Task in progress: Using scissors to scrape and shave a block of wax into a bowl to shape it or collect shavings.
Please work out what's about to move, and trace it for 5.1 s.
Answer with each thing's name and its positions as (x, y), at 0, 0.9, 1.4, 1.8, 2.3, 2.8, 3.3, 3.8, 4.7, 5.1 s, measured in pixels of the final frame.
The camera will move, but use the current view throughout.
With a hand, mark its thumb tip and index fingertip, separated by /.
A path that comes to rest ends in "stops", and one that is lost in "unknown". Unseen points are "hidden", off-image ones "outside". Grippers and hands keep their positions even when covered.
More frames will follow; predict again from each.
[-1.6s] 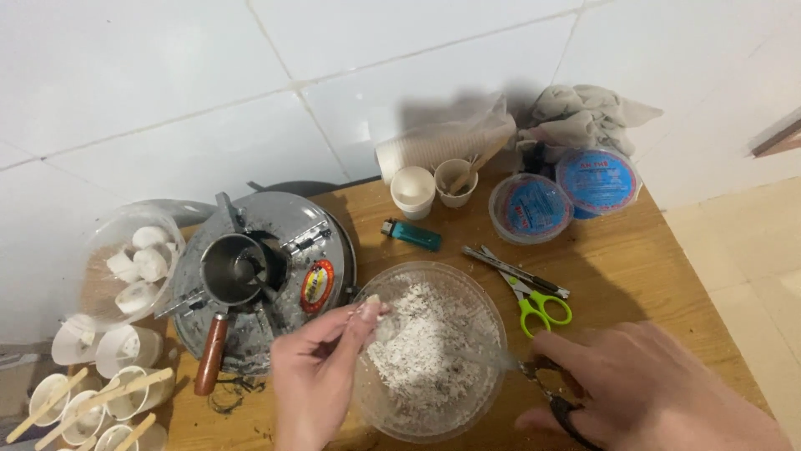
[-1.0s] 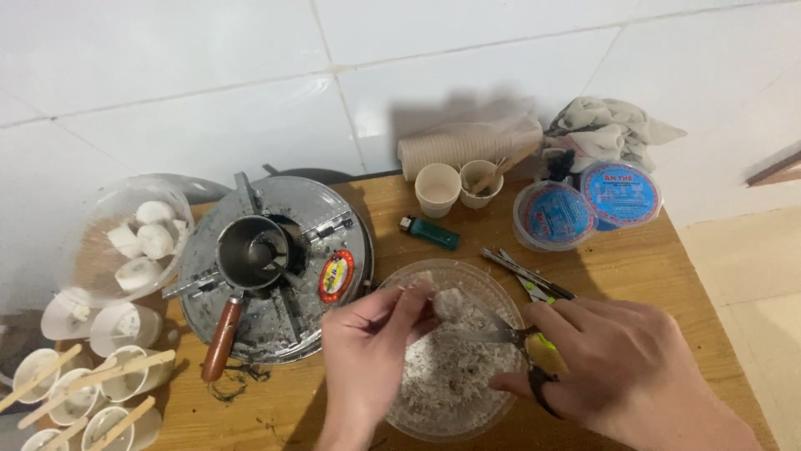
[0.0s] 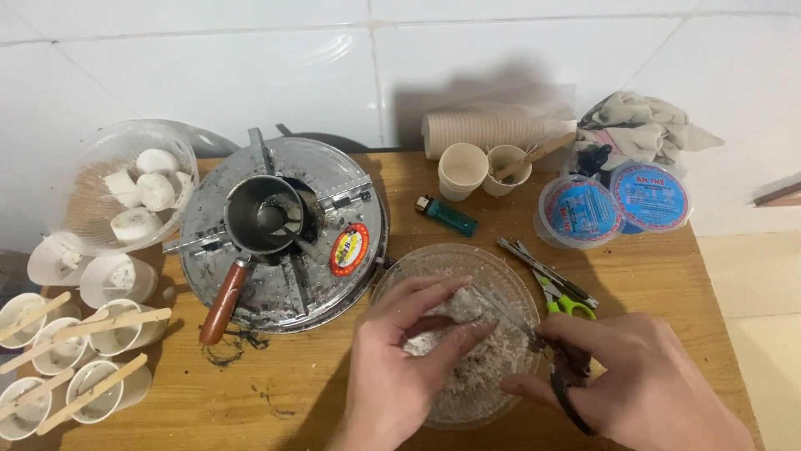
black-handled scissors: (538, 341) (542, 356) (547, 359) (531, 358) (527, 364) (519, 368) (513, 371) (502, 378) (494, 373) (494, 373)
white wax chunk with wick: (464, 307) (466, 320) (470, 318) (474, 309) (485, 324) (480, 313) (475, 310) (465, 324) (455, 331) (454, 328)
left hand: (488, 328)/(474, 285) (489, 340)/(467, 303) (486, 342)/(478, 301) (473, 333)/(460, 287) (475, 337)/(473, 302) (465, 328)/(469, 298) (461, 326)/(465, 295) (456, 346)/(456, 314) (449, 355)/(435, 318) (455, 351)/(437, 324)
right hand: (508, 385)/(537, 352) (515, 403)/(539, 365) (518, 408)/(555, 381) (491, 408)/(560, 397) (483, 422)/(567, 400) (480, 411)/(548, 406) (471, 420)/(518, 401) (463, 419)/(531, 417) (452, 424)/(512, 387) (456, 406)/(526, 397)

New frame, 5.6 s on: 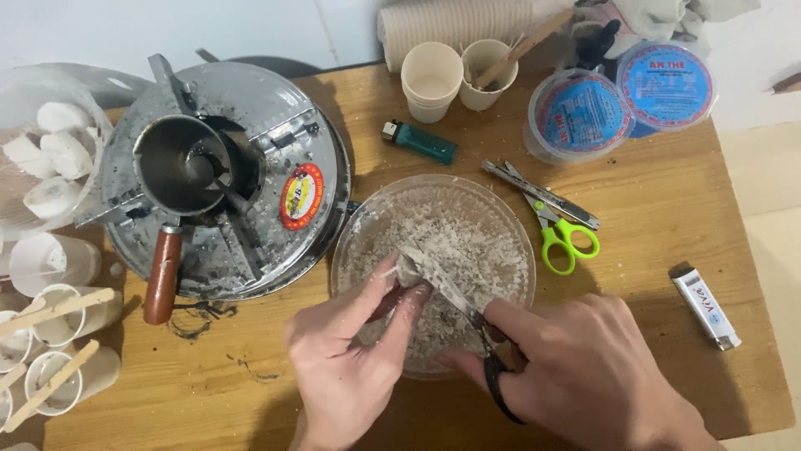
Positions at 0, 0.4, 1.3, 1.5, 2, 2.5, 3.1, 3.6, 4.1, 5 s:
black-handled scissors: (478, 322) (479, 319) (479, 318) (485, 316) (491, 334) (491, 326) (493, 314) (491, 323) (486, 315) (481, 310)
white wax chunk with wick: (417, 268) (433, 283) (404, 266) (403, 270) (402, 288) (398, 285) (429, 281) (431, 281) (423, 278) (437, 280)
left hand: (415, 300)/(393, 269) (434, 311)/(414, 282) (407, 295)/(378, 260) (406, 297)/(369, 265) (412, 306)/(380, 278) (405, 309)/(345, 281) (433, 303)/(386, 286) (430, 306)/(400, 272) (417, 298)/(384, 270) (432, 308)/(417, 277)
right hand: (453, 356)/(517, 342) (439, 362)/(521, 344) (460, 348)/(518, 333) (478, 357)/(514, 267) (490, 326)/(510, 290) (475, 316)/(509, 313) (466, 336)/(535, 333) (456, 359)/(526, 341) (456, 346)/(517, 327) (451, 341)/(519, 327)

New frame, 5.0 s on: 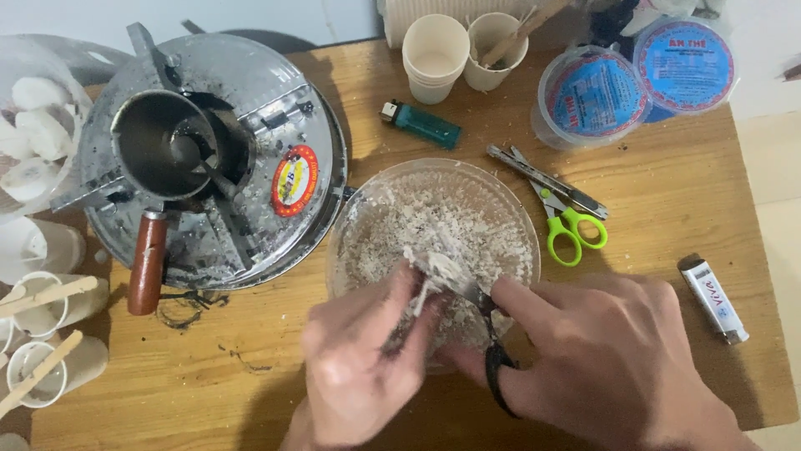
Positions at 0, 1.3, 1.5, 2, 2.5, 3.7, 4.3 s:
white wax chunk with wick: (438, 272) (434, 276) (441, 278) (438, 269) (437, 279) (442, 260) (428, 252)
left hand: (432, 301)/(417, 269) (424, 294)/(406, 315) (426, 308)/(414, 327) (428, 297)/(421, 282) (419, 306)/(409, 322) (428, 276)/(429, 262) (427, 285)/(411, 244)
right hand: (452, 335)/(525, 322) (460, 347)/(517, 315) (453, 346)/(527, 316) (458, 327)/(522, 315) (446, 355)/(531, 311) (447, 329)/(515, 314) (467, 311)/(514, 324)

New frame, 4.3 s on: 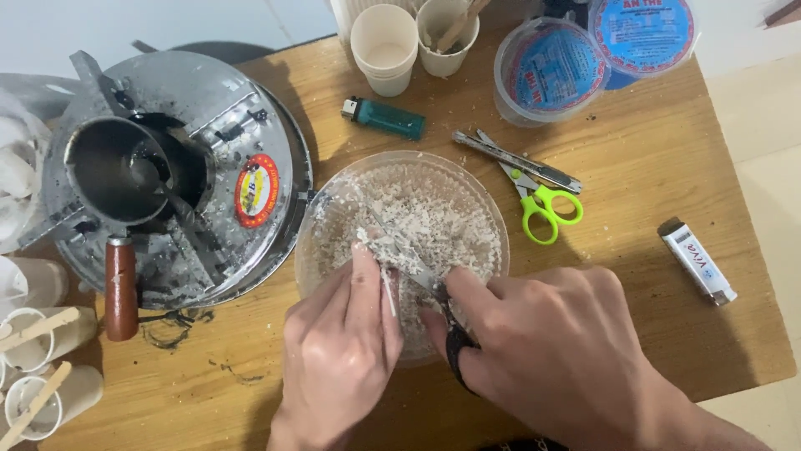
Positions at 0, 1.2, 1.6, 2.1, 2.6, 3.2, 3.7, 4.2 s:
black-handled scissors: (439, 291) (438, 291) (446, 295) (484, 290) (485, 279) (480, 320) (484, 317) (473, 325)
white wax chunk with wick: (388, 251) (388, 256) (376, 246) (378, 247) (385, 249) (386, 292) (388, 279) (397, 280)
left hand: (389, 283)/(372, 244) (382, 280)/(373, 244) (372, 280)/(354, 238) (371, 286)/(347, 234) (373, 275)/(383, 217) (400, 323)/(378, 280) (379, 302)/(375, 259) (381, 302)/(369, 280)
right hand: (438, 305)/(485, 313) (447, 304)/(489, 313) (441, 305)/(491, 314) (444, 327)/(515, 322) (456, 308)/(506, 290) (445, 377)/(471, 331) (452, 372)/(505, 343) (435, 394)/(507, 361)

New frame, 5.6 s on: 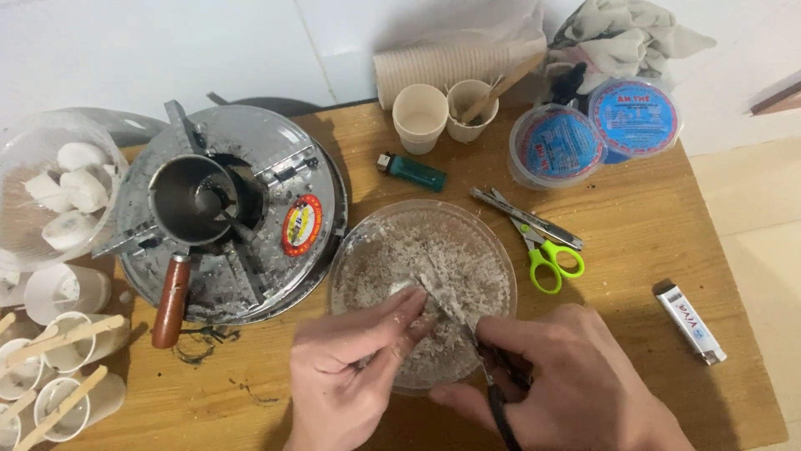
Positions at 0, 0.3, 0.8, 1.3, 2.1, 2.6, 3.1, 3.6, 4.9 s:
black-handled scissors: (479, 348) (471, 350) (463, 350) (460, 348) (476, 362) (474, 369) (466, 355) (464, 344) (455, 331)
white wax chunk with wick: (428, 304) (418, 296) (421, 304) (409, 299) (400, 303) (408, 313) (413, 311) (409, 293) (397, 287)
left hand: (407, 328)/(424, 312) (403, 326)/(403, 303) (397, 331)/(404, 310) (398, 323)/(398, 307) (388, 329)/(385, 302) (397, 336)/(397, 311) (402, 334)/(402, 312) (402, 313)/(399, 293) (397, 306)/(386, 281)
right hand: (433, 395)/(509, 384) (426, 394)/(504, 380) (413, 412)/(501, 384) (420, 399)/(497, 387) (458, 427)/(499, 410) (434, 437)/(495, 399) (415, 416)/(503, 393) (422, 390)/(503, 383) (424, 373)/(489, 357)

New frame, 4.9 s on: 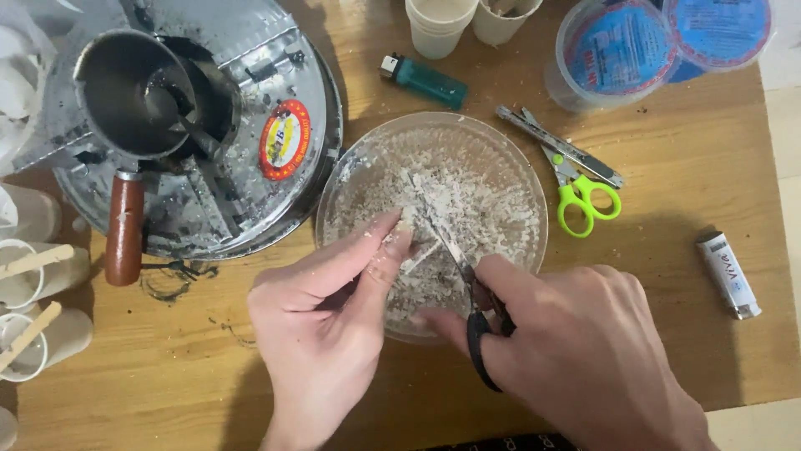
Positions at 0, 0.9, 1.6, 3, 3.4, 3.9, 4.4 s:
black-handled scissors: (469, 277) (498, 276) (510, 289) (503, 281) (498, 276) (482, 278) (481, 299)
white wax chunk with wick: (408, 222) (439, 243) (417, 256) (442, 255) (433, 247) (413, 245) (411, 265)
left hand: (407, 246)/(394, 214) (436, 265)/(433, 237) (378, 266)/(396, 251) (415, 265)/(419, 241) (413, 249)/(412, 223) (394, 256)/(387, 228) (398, 285)/(393, 259)
right hand: (432, 323)/(509, 307) (452, 338)/(551, 313) (459, 383)/(544, 310) (449, 372)/(546, 298) (454, 334)/(551, 301) (448, 344)/(521, 301) (437, 384)/(531, 330)

